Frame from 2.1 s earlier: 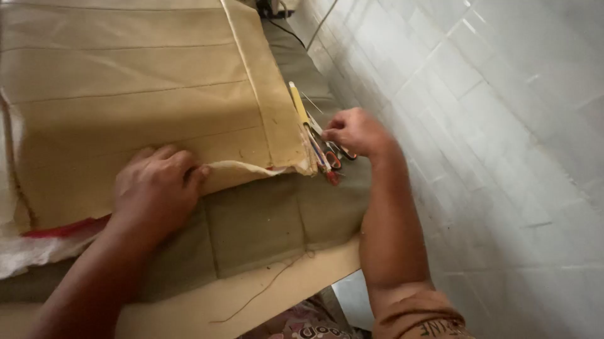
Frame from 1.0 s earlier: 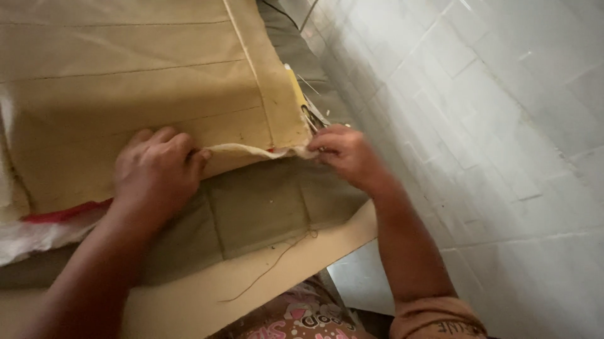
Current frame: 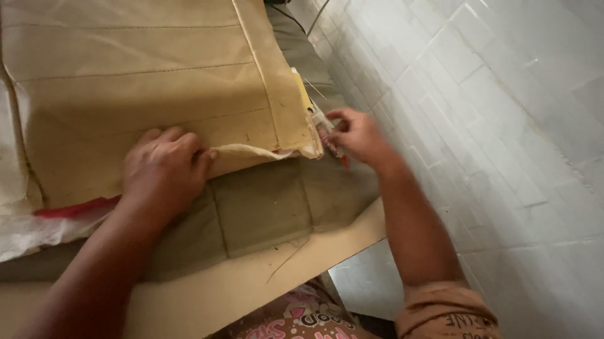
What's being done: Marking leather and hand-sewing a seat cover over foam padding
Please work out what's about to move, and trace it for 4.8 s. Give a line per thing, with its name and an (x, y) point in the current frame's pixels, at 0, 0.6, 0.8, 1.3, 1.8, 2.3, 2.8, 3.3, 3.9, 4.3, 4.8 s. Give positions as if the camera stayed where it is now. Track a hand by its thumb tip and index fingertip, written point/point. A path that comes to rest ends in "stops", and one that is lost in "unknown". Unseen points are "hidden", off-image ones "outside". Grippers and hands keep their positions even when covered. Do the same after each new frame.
white glue tube with red tip: (332, 143) (305, 134) (258, 127) (309, 120) (269, 136) (264, 131) (295, 127) (286, 138) (316, 100) (283, 112) (286, 116)
tan leather seat cover: (159, 80) (147, 81) (144, 77) stops
left hand: (213, 151)/(196, 153) (213, 152)/(197, 155) (204, 171)/(198, 169) (209, 171)/(194, 171) (203, 144)/(193, 156) (242, 159)/(229, 151) (236, 151)/(224, 141) (239, 163)/(230, 154) (236, 138)/(229, 136) stops
right hand: (330, 137)/(328, 118) (305, 135)/(310, 122) (247, 132)/(252, 121) (298, 124)/(300, 119) (253, 144)/(259, 144) (250, 142)/(263, 139) (284, 148)/(288, 139) (281, 174)/(282, 147) (297, 100)/(294, 120) (267, 107)/(267, 112) (263, 116)/(267, 119)

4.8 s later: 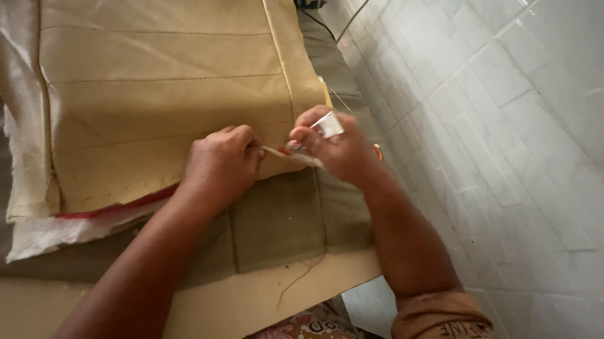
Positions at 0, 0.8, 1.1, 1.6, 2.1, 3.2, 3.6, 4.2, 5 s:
white glue tube with red tip: (311, 134) (291, 135) (294, 136) (300, 123) (212, 132) (212, 143) (215, 142) (146, 135) (275, 129)
left hand: (256, 150)/(251, 149) (260, 193)/(236, 166) (202, 204)/(203, 190) (190, 165)/(178, 170) (189, 172)/(183, 170) (175, 219)/(153, 185) (124, 193)/(120, 198) (133, 208)/(119, 218) (146, 216)/(121, 215)
right hand: (287, 133)/(291, 135) (272, 149)/(280, 147) (276, 149)/(278, 146) (281, 122)/(279, 129) (186, 138)/(194, 130) (203, 162)/(206, 155) (206, 164)/(206, 157) (119, 119)/(127, 127) (247, 120)/(251, 123)

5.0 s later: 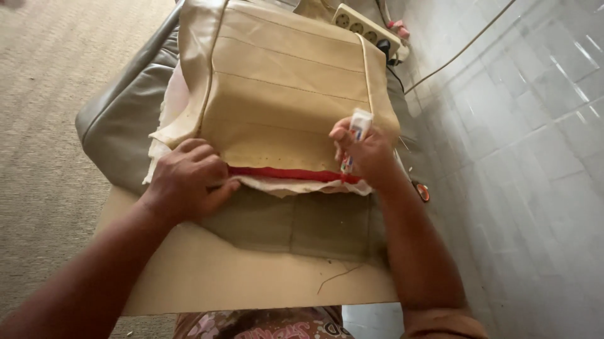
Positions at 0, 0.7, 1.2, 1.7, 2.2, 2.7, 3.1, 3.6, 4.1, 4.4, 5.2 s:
white glue tube with red tip: (354, 144) (372, 154) (366, 150) (335, 157) (343, 145) (342, 143) (343, 142) (359, 136) (399, 149) (400, 160) (376, 161)
left hand: (238, 181)/(222, 175) (257, 199)/(244, 169) (309, 201)/(314, 188) (306, 167)/(299, 168) (311, 157)/(307, 157) (282, 183)/(270, 164) (274, 162)/(264, 159) (279, 149)/(268, 147) (369, 193)/(391, 166) (359, 195)/(357, 175) (340, 174)/(338, 157)
right hand: (335, 131)/(335, 135) (356, 139)/(344, 142) (354, 126)/(342, 133) (329, 166)/(339, 166) (334, 159)/(346, 156) (336, 158)/(343, 156) (334, 161)/(342, 156) (347, 153)/(348, 153) (385, 154)/(390, 166) (385, 176)/(395, 166) (356, 177)/(358, 165)

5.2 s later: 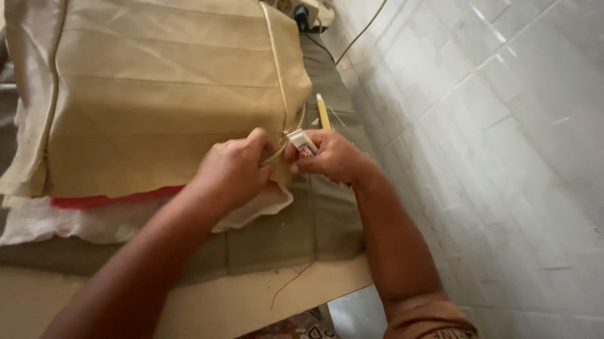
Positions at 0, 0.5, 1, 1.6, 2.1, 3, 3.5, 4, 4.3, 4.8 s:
white glue tube with red tip: (306, 147) (299, 162) (311, 147) (330, 133) (314, 137) (311, 135) (291, 144) (277, 161) stops
left hand: (270, 169)/(263, 152) (269, 170)/(263, 160) (266, 156)/(252, 155) (265, 163)/(254, 156) (265, 163)/(253, 155) (262, 157)/(255, 154) (263, 177)/(265, 140) (254, 152)/(249, 142) (231, 162)/(220, 157) (222, 161)/(207, 169)
right hand: (288, 169)/(287, 155) (283, 165)/(290, 172) (290, 170)/(300, 157) (332, 112)/(314, 120) (302, 130)/(304, 132) (297, 130)/(291, 144) (273, 153)/(276, 150) (263, 170)/(267, 157) (258, 171)/(273, 161) (260, 171)/(272, 163)

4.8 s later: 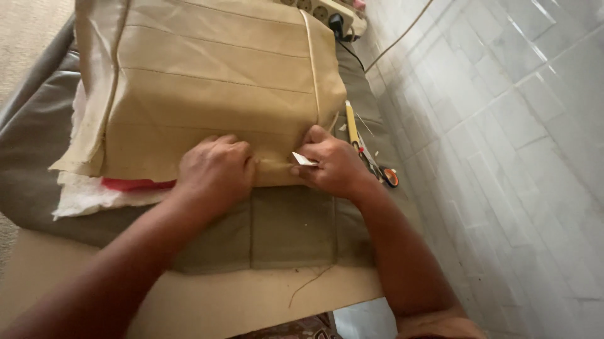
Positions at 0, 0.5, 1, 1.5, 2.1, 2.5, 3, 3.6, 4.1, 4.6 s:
white glue tube with red tip: (308, 161) (312, 162) (317, 154) (300, 137) (288, 149) (278, 162) (230, 170) (220, 161) stops
left hand: (254, 158)/(240, 164) (264, 180)/(250, 173) (263, 162)/(249, 167) (266, 165)/(251, 169) (259, 174)/(249, 166) (188, 181)/(180, 156) (173, 174)/(166, 180) (106, 147)/(90, 141) (104, 165)/(94, 164) (132, 191)/(119, 164)
right hand: (289, 171)/(301, 164) (290, 173)/(300, 164) (295, 160)/(296, 154) (281, 127)/(282, 133) (275, 151)/(285, 148) (267, 171)/(273, 164) (216, 178)/(229, 171) (204, 169)/(213, 161) (206, 170)/(214, 160) (205, 178)/(211, 160)

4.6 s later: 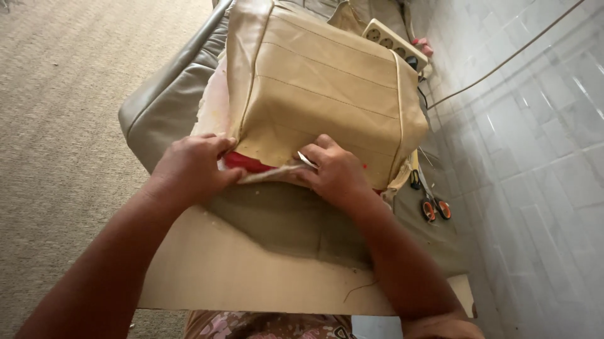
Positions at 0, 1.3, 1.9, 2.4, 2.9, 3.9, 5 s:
white glue tube with red tip: (311, 162) (263, 184) (276, 140) (330, 177) (427, 152) (422, 159) (422, 158)
left hand: (239, 169)/(232, 146) (230, 158)/(225, 150) (249, 151)/(244, 150) (235, 148)/(238, 147) (376, 201)/(396, 175) (394, 192)/(395, 188) (312, 157)/(312, 161)
right hand: (295, 172)/(301, 158) (265, 189)/(269, 180) (261, 153)/(272, 151) (325, 183)/(329, 185) (412, 156)/(414, 148) (406, 162)/(413, 164) (405, 164)/(409, 149)

